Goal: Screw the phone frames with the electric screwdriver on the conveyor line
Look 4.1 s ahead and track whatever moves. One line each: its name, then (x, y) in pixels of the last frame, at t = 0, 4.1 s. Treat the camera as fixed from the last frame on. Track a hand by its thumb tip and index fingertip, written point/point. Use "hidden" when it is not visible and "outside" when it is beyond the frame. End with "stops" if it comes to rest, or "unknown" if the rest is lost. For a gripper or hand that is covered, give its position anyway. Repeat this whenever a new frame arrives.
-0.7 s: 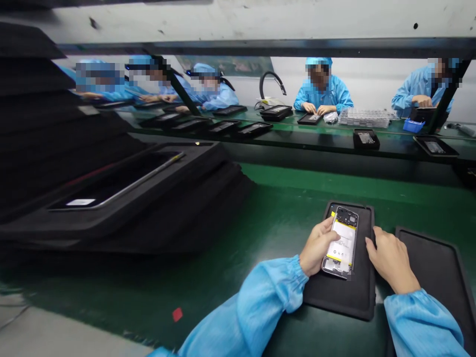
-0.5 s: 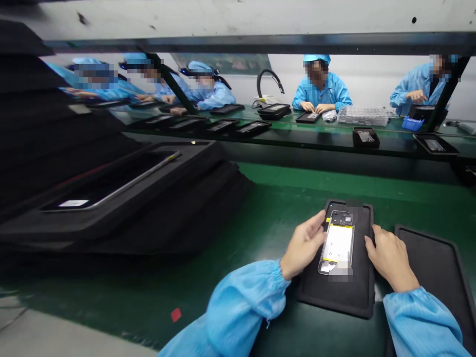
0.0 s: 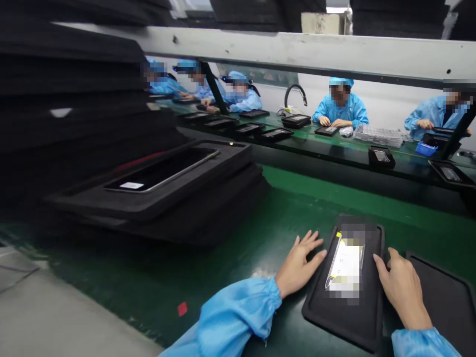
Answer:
left hand: (325, 252)/(324, 240) (355, 244)/(354, 222)
right hand: (380, 256)/(387, 255) (451, 217)/(445, 212)

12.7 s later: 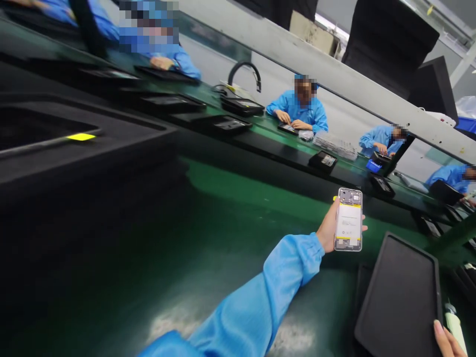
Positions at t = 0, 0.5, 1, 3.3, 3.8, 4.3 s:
phone frame with white battery and yellow tab: (349, 219) (346, 222) (347, 220) (358, 272) (360, 275) (334, 248)

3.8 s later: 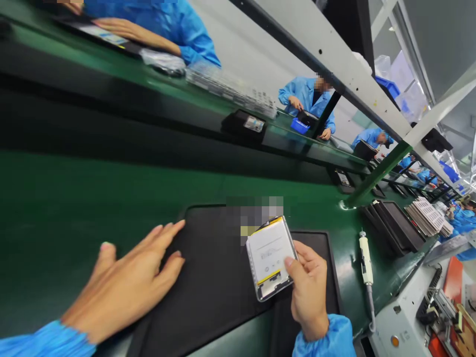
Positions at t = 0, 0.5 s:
phone frame with white battery and yellow tab: (271, 257) (233, 236)
left hand: (182, 247)/(184, 223) (177, 255)/(177, 231)
right hand: (284, 258)/(282, 243) (219, 278)/(211, 258)

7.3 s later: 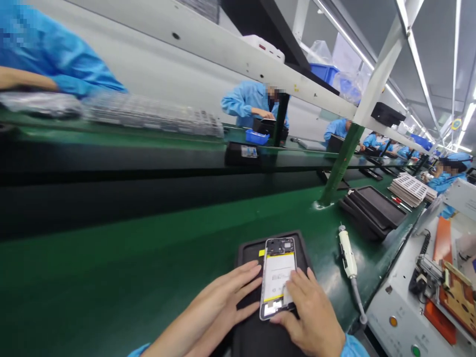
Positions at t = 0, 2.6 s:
left hand: (256, 273)/(260, 265) (255, 241)/(255, 238)
right hand: (272, 321)/(278, 288) (448, 258)/(463, 267)

